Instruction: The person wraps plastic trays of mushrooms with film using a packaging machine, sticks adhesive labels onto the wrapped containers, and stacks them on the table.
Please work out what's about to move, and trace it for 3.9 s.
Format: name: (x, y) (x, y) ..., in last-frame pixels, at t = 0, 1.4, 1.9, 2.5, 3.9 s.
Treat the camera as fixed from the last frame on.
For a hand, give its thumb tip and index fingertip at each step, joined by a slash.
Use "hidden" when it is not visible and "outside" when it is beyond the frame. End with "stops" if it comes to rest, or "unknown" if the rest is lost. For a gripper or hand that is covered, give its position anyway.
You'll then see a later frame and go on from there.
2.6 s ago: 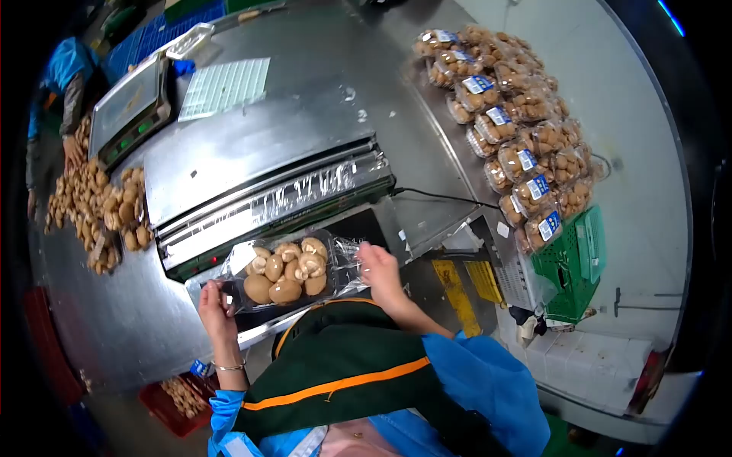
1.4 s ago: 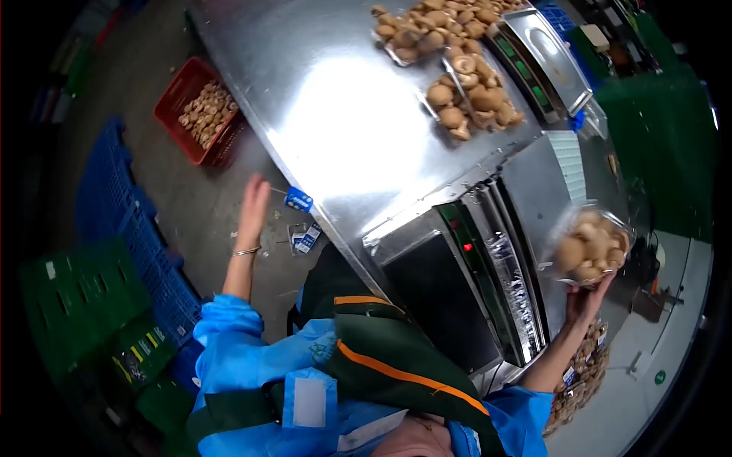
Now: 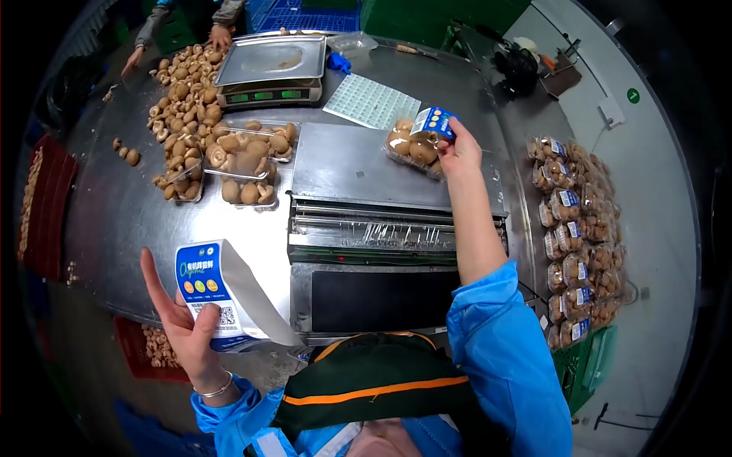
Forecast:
clear tray of mushrooms: (414, 146) (522, 247) (579, 155) (551, 151) (551, 151)
strip of blue and white labels: (217, 295) (418, 298) (474, 234) (482, 236) (292, 290)
blue and white label: (432, 125) (536, 264) (582, 156) (565, 152) (565, 152)
left hand: (214, 305)/(152, 250) (397, 283)/(400, 265) (455, 229)/(451, 223) (461, 230)/(459, 231) (288, 305)/(291, 298)
right hand: (451, 118)/(452, 122) (562, 223)/(558, 221) (597, 170)/(594, 170) (576, 165)/(577, 164) (300, 122)/(300, 113)

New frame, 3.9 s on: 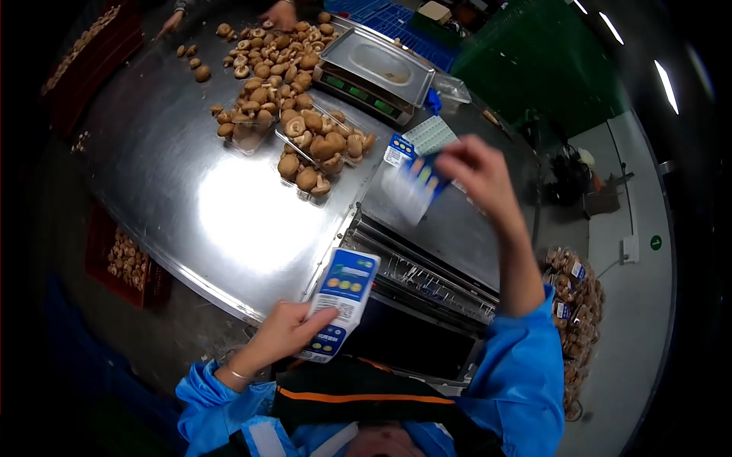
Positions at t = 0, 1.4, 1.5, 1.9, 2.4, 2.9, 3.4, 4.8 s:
strip of blue and white labels: (340, 303) (393, 327) (392, 308) (350, 325) (392, 363) (418, 314) (425, 299) (445, 325)
blue and white label: (416, 186) (426, 171) stops
blue and white label: hidden hidden (442, 243) (455, 182) (451, 187) stops
blue and white label: hidden hidden hidden hidden hidden hidden (513, 222) (477, 205)
left hand: (332, 316)/(333, 308) (395, 324)/(384, 313) (382, 325)/(376, 316) (338, 347)/(349, 308) (416, 345)/(398, 343) (424, 301)/(427, 277) (410, 313)/(404, 310) (449, 343)/(431, 265)
right hand: (439, 166)/(440, 157) (421, 316)/(413, 301) (472, 229)/(471, 223) (457, 189)/(476, 162) (505, 277)/(505, 269) (440, 306)/(440, 279) (537, 214)/(538, 202) (500, 219)/(505, 202)

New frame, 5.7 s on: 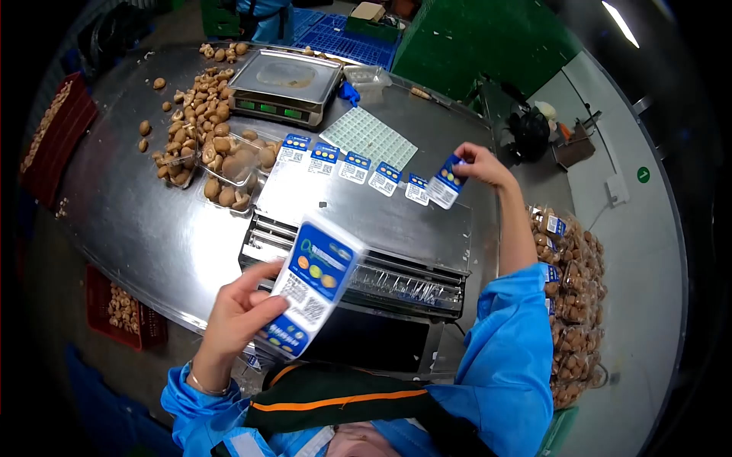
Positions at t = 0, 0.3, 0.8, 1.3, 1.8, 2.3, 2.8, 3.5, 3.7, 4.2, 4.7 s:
strip of blue and white labels: (311, 286) (303, 306) (364, 339) (303, 317) (365, 326) (328, 347) (187, 339) (197, 369) (168, 372) (187, 374) (166, 382)
blue and white label: (447, 182) (445, 204) stops
blue and white label: hidden hidden hidden hidden hidden hidden (262, 161) (273, 174) stops
left hand: (283, 302)/(281, 264) (294, 323)/(302, 300) (362, 327)/(356, 321) (295, 327)/(300, 293) (351, 342)/(349, 339) (320, 346)/(322, 311) (188, 359)/(168, 322) (191, 363)/(194, 358) (168, 365)/(168, 359) (194, 388)/(188, 369) (165, 385)/(157, 365)
right hand: (454, 170)/(455, 160) (454, 194)/(469, 167) (398, 326)/(384, 317) (473, 219)/(495, 194) (495, 237)/(490, 229) (411, 295)/(416, 252) (260, 160)/(255, 141) (150, 290)/(145, 284) (168, 373)/(151, 355) (186, 295)/(178, 285) (166, 381)/(140, 355)

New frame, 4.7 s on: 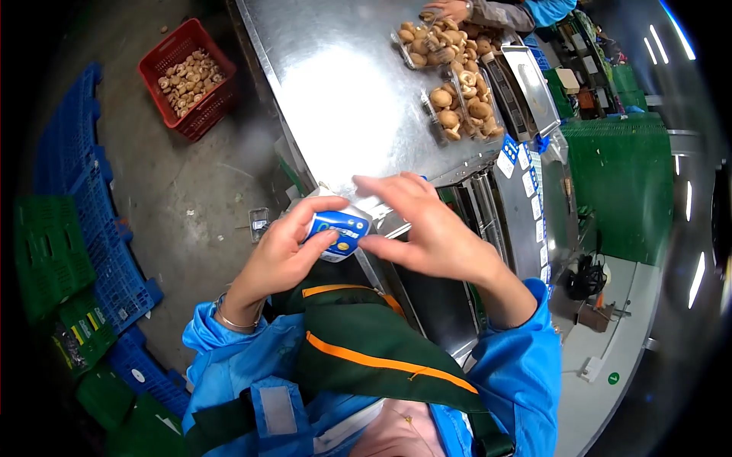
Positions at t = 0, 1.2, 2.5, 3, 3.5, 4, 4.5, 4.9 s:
clear tray of mushrooms: (472, 94) (472, 94) (472, 94) (472, 94) (472, 94) (472, 94) (472, 96) (508, 73)
strip of blue and white labels: (337, 232) (343, 238) (446, 330) (273, 189) (308, 187) (313, 169) (316, 172) (318, 174)
blue and white label: hidden hidden (508, 358) (460, 364) stops
left hand: (334, 236)/(342, 202) (336, 237)/(347, 221) (449, 335)/(437, 328) (245, 175)/(246, 145) (313, 176)/(307, 179) (313, 141)/(289, 119) (461, 71)/(455, 72) (492, 58)/(486, 53)
right hand: (372, 242)/(363, 179) (385, 246)/(397, 203) (519, 367)/(518, 366) (470, 369)/(492, 380) (429, 288)/(432, 275) (563, 223)/(569, 212) (490, 237)/(486, 230) (508, 239)/(510, 228)

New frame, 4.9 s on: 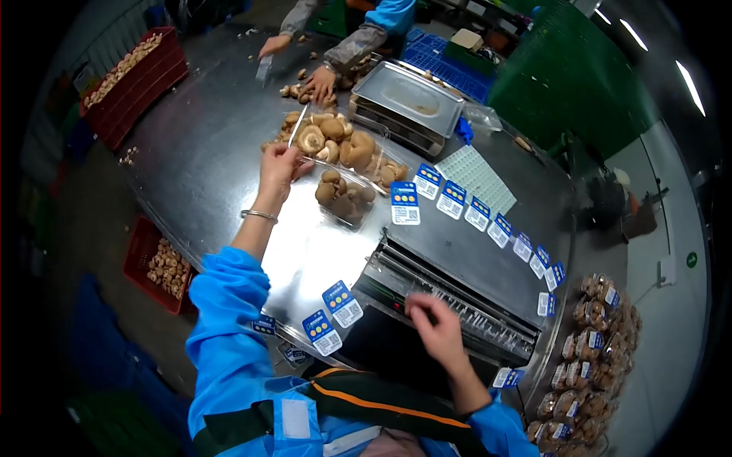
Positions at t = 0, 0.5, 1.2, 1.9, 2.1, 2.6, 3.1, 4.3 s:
clear tray of mushrooms: (333, 141) (485, 265) (496, 272) (496, 272) (496, 272) (494, 293) (436, 360) (268, 388)
clear plastic wrapping film: (463, 306) (463, 306) (457, 311) (471, 333) (489, 276) (468, 309) (449, 304) (449, 304)
left hand: (301, 149)/(297, 147) (455, 260)/(458, 244) (429, 290)/(424, 269) (423, 291)/(401, 317) (493, 182)/(505, 196) (488, 256)/(480, 257) (394, 330)/(394, 337) (220, 381)/(269, 366)
right hand: (413, 311)/(410, 298) (504, 289)/(514, 276) (529, 330)/(534, 333) (576, 370)/(571, 385) (591, 244)/(585, 238) (541, 285)/(519, 288) (481, 379)/(469, 377) (289, 354)/(279, 318)

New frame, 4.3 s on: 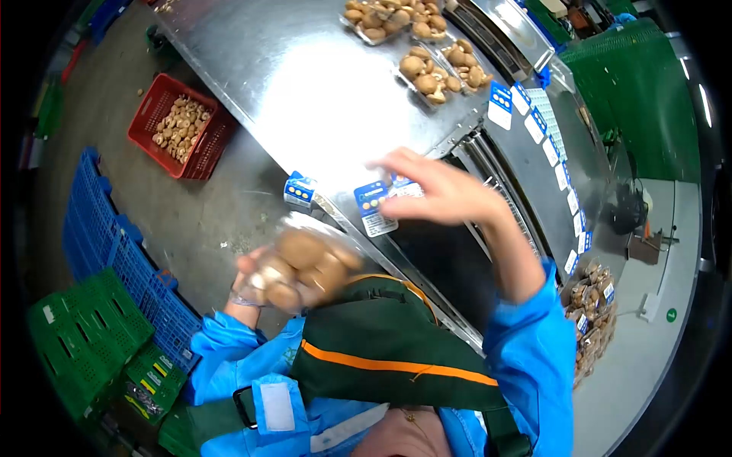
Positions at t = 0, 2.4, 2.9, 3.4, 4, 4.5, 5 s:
clear tray of mushrooms: (427, 75) (427, 75) (427, 75) (430, 69) (557, 183) (574, 216) (574, 216)
clear plastic wrapping film: (503, 206) (503, 206) (503, 206) (503, 206) (503, 206) (497, 228) (528, 255)

